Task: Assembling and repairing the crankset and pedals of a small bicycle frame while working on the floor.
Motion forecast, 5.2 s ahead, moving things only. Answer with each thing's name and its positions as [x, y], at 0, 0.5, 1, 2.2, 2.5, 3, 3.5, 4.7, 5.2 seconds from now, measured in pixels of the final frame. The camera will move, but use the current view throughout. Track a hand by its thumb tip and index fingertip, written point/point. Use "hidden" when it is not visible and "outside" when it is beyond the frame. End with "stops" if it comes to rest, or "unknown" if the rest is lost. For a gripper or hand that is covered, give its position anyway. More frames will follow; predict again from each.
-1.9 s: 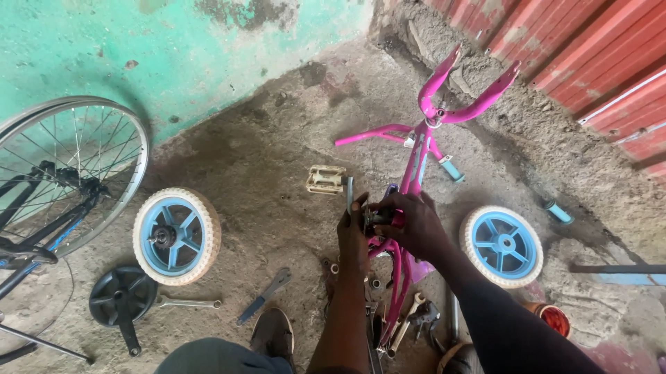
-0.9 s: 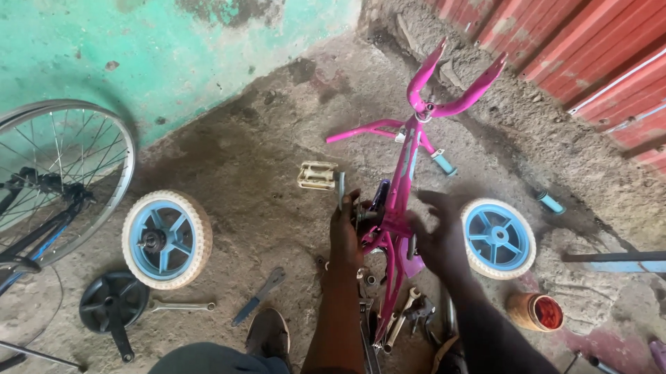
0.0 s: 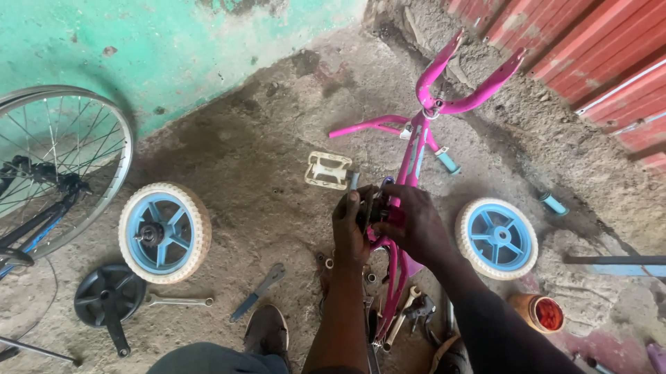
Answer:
metal crankset with sprocket and cream pedal: [367, 210] [369, 214] [355, 230] [416, 305] [401, 306] [382, 280] [402, 267] [427, 287] [424, 297]
left hand: [353, 195]/[364, 189] [353, 193]/[364, 188] [347, 222]/[337, 231] [409, 301]/[439, 216] [394, 274]/[424, 222] [396, 271]/[407, 219] [384, 253]/[407, 217] [392, 287]/[399, 271] [400, 306]/[404, 281]
right hand: [375, 228]/[384, 191] [419, 249]/[414, 238] [432, 230]/[425, 229] [431, 342]/[427, 277] [410, 357]/[413, 277] [386, 323]/[387, 257] [400, 299]/[416, 231] [451, 347]/[471, 261] [441, 353]/[475, 261]

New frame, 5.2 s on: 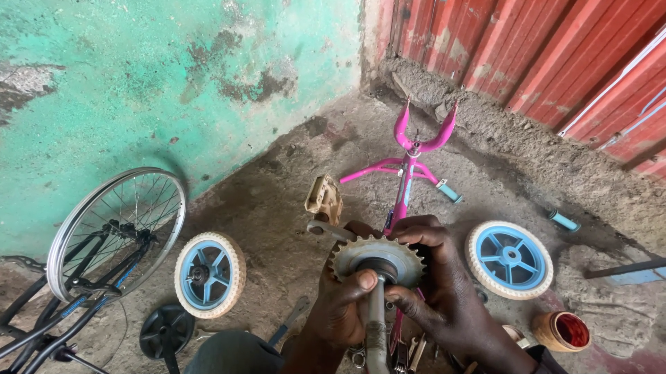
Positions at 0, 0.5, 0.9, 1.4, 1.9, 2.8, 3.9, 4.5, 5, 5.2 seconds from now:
metal crankset with sprocket and cream pedal: [377, 267] [376, 253] [381, 260] [364, 268] [360, 261] [377, 255] [397, 248] [400, 251] [315, 214] [330, 225]
left hand: [367, 278]/[369, 262] [352, 247]/[378, 228] [352, 245]/[366, 209] [324, 240]/[365, 224] [326, 230]/[370, 216] [348, 219]/[385, 215] [386, 219]/[406, 211] [370, 216]/[403, 209] [281, 203]/[305, 192] [311, 198]/[321, 193]
right hand: [384, 295]/[398, 239] [377, 276]/[392, 245] [383, 284]/[385, 244] [377, 294]/[381, 254] [367, 292]/[371, 250] [382, 270]/[379, 256] [407, 250]/[401, 240] [411, 269]/[407, 264] [456, 285]/[453, 282] [434, 296]/[433, 290]

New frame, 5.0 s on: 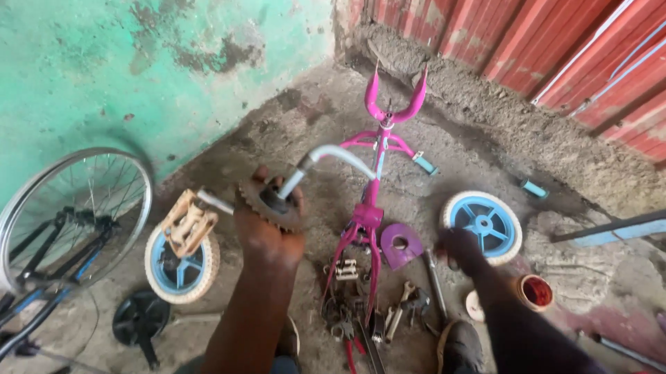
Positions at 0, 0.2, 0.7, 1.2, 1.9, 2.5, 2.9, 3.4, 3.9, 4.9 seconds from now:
metal crankset with sprocket and cream pedal: [273, 201] [283, 212] [297, 218] [287, 204] [317, 199] [320, 196] [322, 198] [328, 195] [329, 208] [318, 207]
purple plastic chain guard: [401, 245] [401, 245] [412, 234] [443, 152] [303, 207] [299, 208] [300, 210] [294, 215] [342, 206] [314, 214]
left hand: [233, 191]/[260, 177] [260, 184]/[271, 177] [259, 198]/[290, 182] [257, 188]/[276, 177] [265, 181]/[296, 173] [287, 172]/[307, 173] [288, 172]/[313, 173] [285, 175]/[316, 173] [299, 182]/[328, 180] [283, 185]/[317, 176]
right hand: [432, 261]/[429, 258] [413, 272]/[413, 266] [416, 243]/[416, 241] [476, 186]/[474, 185] [358, 236]/[353, 223] [346, 246]/[342, 231] [346, 249]/[338, 232] [345, 253]/[345, 230] [358, 237]/[347, 213] [315, 273]/[334, 219]

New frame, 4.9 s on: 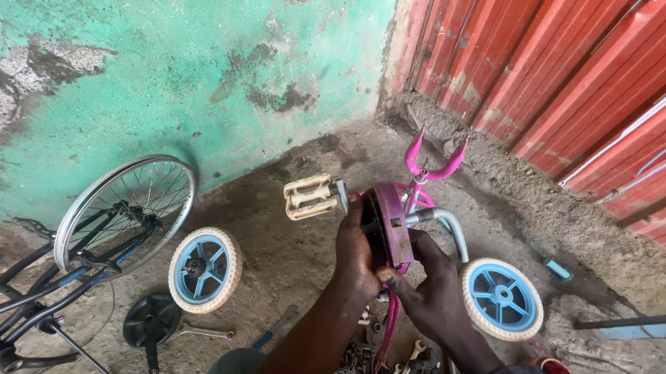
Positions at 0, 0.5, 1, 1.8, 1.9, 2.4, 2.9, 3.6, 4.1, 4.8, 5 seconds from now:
metal crankset with sprocket and cream pedal: [375, 226] [406, 241] [378, 228] [326, 213] [332, 216] [352, 217] [353, 219] [376, 229] [401, 230] stops
purple plastic chain guard: [392, 224] [392, 236] [404, 217] [475, 207] [457, 214] [452, 220] [447, 229] [425, 229] [384, 239] stops
left hand: [351, 201]/[376, 201] [368, 205]/[391, 215] [353, 208]/[376, 209] [298, 203]/[313, 191] [301, 199]/[320, 193] [325, 201]/[347, 186] [328, 199]/[352, 189] [356, 200]/[377, 201] [383, 209]/[395, 201] [379, 221]/[393, 194] [380, 228]/[394, 193]
right hand: [377, 276]/[390, 238] [366, 280]/[384, 253] [399, 256]/[412, 253] [510, 225]/[498, 214] [487, 231]/[475, 215] [480, 230]/[463, 222] [476, 230]/[461, 226] [450, 236]/[435, 220] [430, 240]/[423, 238] [428, 243]/[425, 244] [427, 242]/[423, 244]

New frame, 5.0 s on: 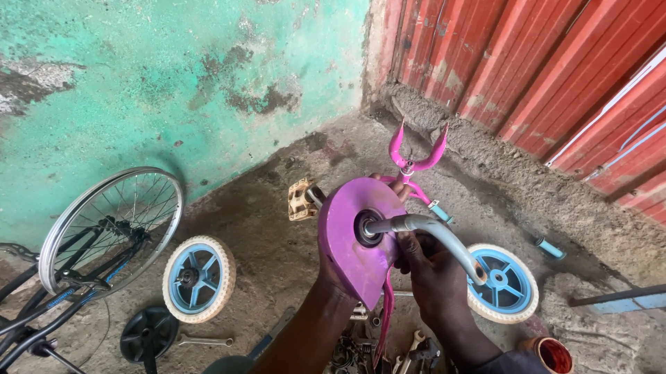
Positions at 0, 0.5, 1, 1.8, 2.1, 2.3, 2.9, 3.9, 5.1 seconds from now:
metal crankset with sprocket and cream pedal: [371, 228] [370, 225] [377, 223] [384, 225] [381, 227] [381, 227] [389, 224] [388, 224] [390, 231]
purple plastic chain guard: [359, 237] [358, 236] [363, 233] [370, 233] [369, 234] [369, 234] [370, 229] [372, 228] [376, 241]
left hand: [351, 229]/[364, 192] [357, 239]/[366, 183] [364, 260]/[366, 177] [339, 200]/[371, 167] [340, 210]/[370, 167] [353, 228]/[373, 168] [363, 220]/[391, 183] [356, 207]/[368, 195] [348, 205]/[373, 213]
right hand: [404, 237]/[402, 240] [400, 237]/[401, 231] [353, 315]/[394, 202] [356, 293]/[417, 207] [348, 297]/[392, 214] [347, 297]/[391, 215] [360, 298]/[386, 210] [374, 274]/[378, 226] [433, 225]/[422, 232]

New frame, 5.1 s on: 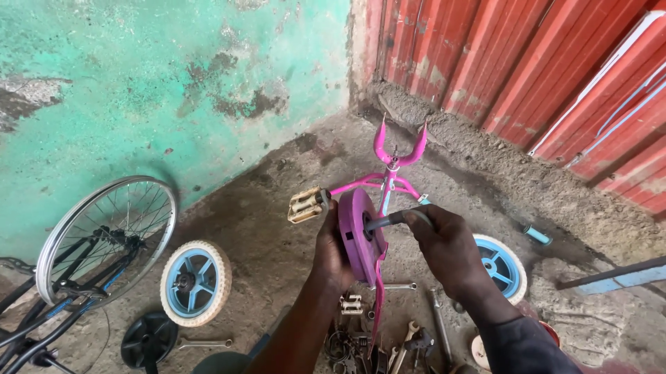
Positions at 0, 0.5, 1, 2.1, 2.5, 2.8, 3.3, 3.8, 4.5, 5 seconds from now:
metal crankset with sprocket and cream pedal: [373, 224] [365, 229] [379, 231] [310, 225] [306, 247] [315, 258] [321, 267] [318, 270] [332, 239] [351, 245]
purple plastic chain guard: [360, 235] [357, 241] [368, 242] [304, 235] [300, 259] [310, 270] [329, 263] [324, 266] [326, 243] [349, 248]
left hand: [331, 201]/[356, 208] [319, 203]/[344, 202] [327, 198]/[363, 206] [262, 226]/[285, 224] [267, 256]/[282, 258] [277, 272]/[286, 277] [292, 258]/[305, 264] [291, 261]/[300, 267] [294, 219]/[305, 221] [316, 231]/[327, 230]
right hand: [412, 217]/[402, 224] [454, 198]/[411, 223] [374, 249]/[380, 227] [443, 213]/[441, 212] [441, 222]/[437, 221] [437, 227]/[438, 224] [437, 228]/[438, 225] [432, 230]/[431, 227] [424, 254]/[425, 248] [427, 265]/[427, 259]

